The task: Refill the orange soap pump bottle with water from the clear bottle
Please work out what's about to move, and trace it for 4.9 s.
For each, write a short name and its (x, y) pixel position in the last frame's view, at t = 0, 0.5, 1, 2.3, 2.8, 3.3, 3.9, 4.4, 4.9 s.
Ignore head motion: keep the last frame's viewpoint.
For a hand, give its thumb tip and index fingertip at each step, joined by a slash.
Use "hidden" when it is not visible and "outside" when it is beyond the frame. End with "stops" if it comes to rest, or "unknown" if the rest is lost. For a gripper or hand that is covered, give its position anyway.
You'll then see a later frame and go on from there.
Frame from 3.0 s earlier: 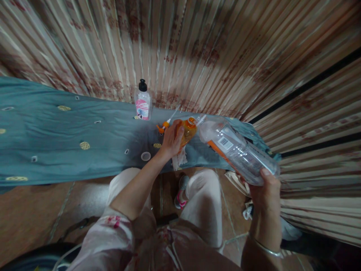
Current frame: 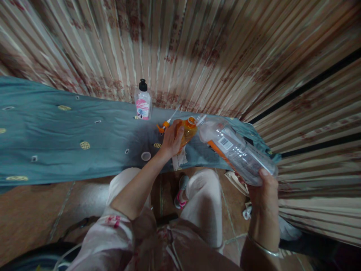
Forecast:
large clear plastic bottle with orange label: (237, 152) (238, 152) (237, 152) (235, 152) (232, 150) stops
left hand: (183, 125)/(186, 126) (183, 125)/(185, 127) (183, 125)/(186, 127) (182, 125)/(184, 126) (179, 124)/(182, 124) (180, 125)/(182, 124) (189, 140)/(181, 124) unknown
right hand: (258, 167)/(251, 158) (258, 168)/(252, 157) (257, 167)/(251, 158) (255, 168)/(248, 158) (253, 167)/(248, 155) (251, 166)/(244, 156) (250, 166)/(247, 154) (256, 166)/(251, 152) (253, 166)/(246, 156)

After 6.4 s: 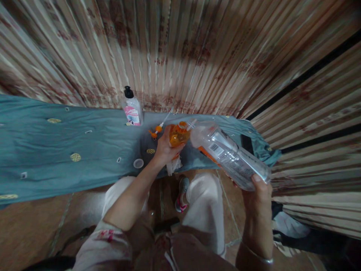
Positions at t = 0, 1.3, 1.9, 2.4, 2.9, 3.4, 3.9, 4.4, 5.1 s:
left hand: (185, 145)/(176, 128) (185, 144)/(177, 128) (185, 144)/(177, 127) (185, 144)/(177, 127) (184, 145)/(177, 127) (184, 145)/(177, 127) (185, 145)/(177, 127) (185, 144)/(176, 127) (173, 133)/(177, 129)

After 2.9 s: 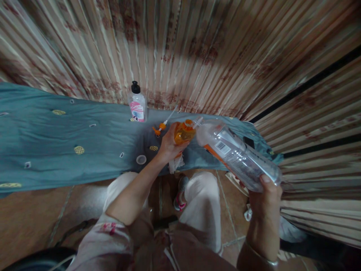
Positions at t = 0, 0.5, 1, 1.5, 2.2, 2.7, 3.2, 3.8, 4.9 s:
left hand: (189, 143)/(182, 125) (189, 143)/(182, 125) (189, 143)/(182, 125) (189, 143)/(182, 125) (179, 131)/(183, 127) (175, 128)/(181, 126) stops

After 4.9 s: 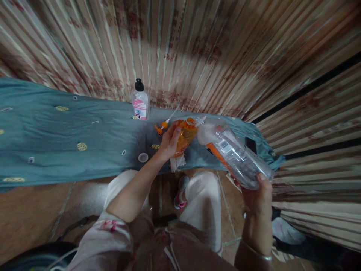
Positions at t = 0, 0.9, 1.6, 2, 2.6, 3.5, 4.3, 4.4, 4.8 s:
left hand: (179, 127)/(185, 124) (183, 129)/(188, 124) (194, 143)/(188, 120) stops
right hand: (257, 171)/(248, 161) (256, 169)/(241, 164) (255, 169)/(240, 162) (255, 167)/(240, 160) (263, 166)/(247, 158) (266, 166)/(250, 157) (267, 165)/(251, 156) (268, 165)/(252, 157) (272, 170)/(252, 161)

